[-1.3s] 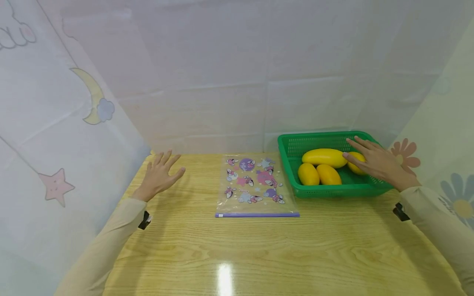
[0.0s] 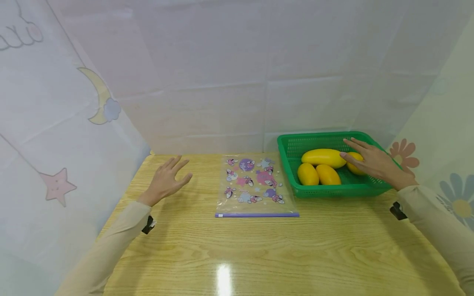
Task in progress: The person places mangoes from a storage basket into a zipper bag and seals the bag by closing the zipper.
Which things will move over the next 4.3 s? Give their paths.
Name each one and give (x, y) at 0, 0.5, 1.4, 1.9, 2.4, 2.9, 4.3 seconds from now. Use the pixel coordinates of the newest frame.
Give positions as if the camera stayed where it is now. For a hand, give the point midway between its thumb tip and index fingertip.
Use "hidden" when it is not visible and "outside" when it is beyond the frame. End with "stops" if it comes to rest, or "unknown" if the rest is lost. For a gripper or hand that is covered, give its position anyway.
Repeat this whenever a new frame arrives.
left hand: (193, 169) (198, 171) (207, 178) (214, 181) (219, 186) (224, 191) (233, 210)
right hand: (350, 148) (350, 149) (346, 150) (345, 152) (343, 154) stops

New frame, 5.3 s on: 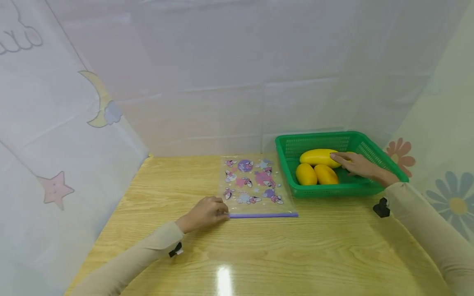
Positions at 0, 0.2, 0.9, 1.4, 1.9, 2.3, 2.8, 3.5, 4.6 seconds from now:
left hand: (233, 217) (233, 216) (236, 215) (236, 217) (236, 214) (236, 210) (237, 207) (236, 202) (235, 203)
right hand: (339, 157) (338, 157) (337, 158) (338, 159) (336, 158) (336, 160) (335, 163) (336, 167) (333, 173)

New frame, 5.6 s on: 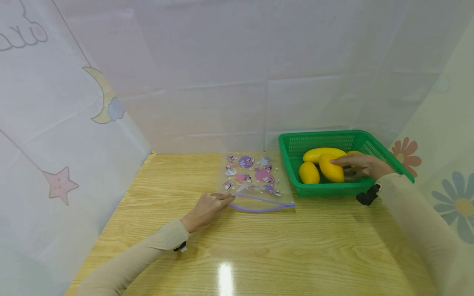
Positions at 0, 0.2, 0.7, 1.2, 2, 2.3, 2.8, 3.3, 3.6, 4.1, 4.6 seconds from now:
yellow mango: (332, 169) (332, 166) (331, 163) (331, 161) (333, 161) (331, 161) (329, 158) (326, 157) (326, 158) (324, 159) (320, 162)
right hand: (337, 163) (339, 160) (340, 155) (342, 153) (341, 150) (341, 153) (340, 152) (338, 151) (338, 152) (336, 155) (331, 158)

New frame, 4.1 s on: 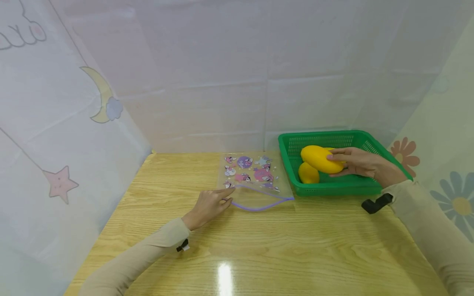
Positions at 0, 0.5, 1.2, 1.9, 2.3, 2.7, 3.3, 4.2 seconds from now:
yellow mango: (322, 160) (318, 162) (314, 164) (311, 167) (309, 168) (306, 171) (301, 175) (295, 181)
right hand: (335, 155) (330, 158) (327, 159) (325, 162) (321, 163) (318, 166) (313, 170) (307, 177)

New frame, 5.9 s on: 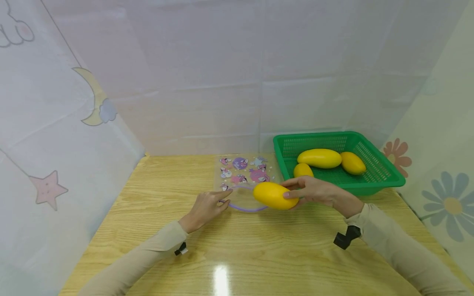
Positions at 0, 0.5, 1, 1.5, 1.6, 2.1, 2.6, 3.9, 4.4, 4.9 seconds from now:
yellow mango: (276, 196) (271, 197) (265, 202) (263, 202) (262, 203) (259, 207) (258, 207) (252, 203) stops
right hand: (286, 191) (281, 194) (275, 197) (273, 199) (272, 201) (271, 204) (269, 206) (266, 204) (267, 201) (266, 199)

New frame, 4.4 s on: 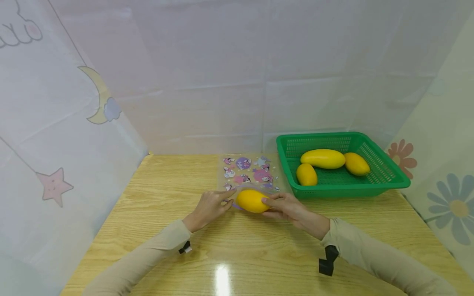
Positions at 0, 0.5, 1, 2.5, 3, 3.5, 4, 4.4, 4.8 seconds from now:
right hand: (270, 201) (269, 199) (267, 201) (271, 202) (271, 198) (271, 196) (274, 193) (278, 190) (281, 185)

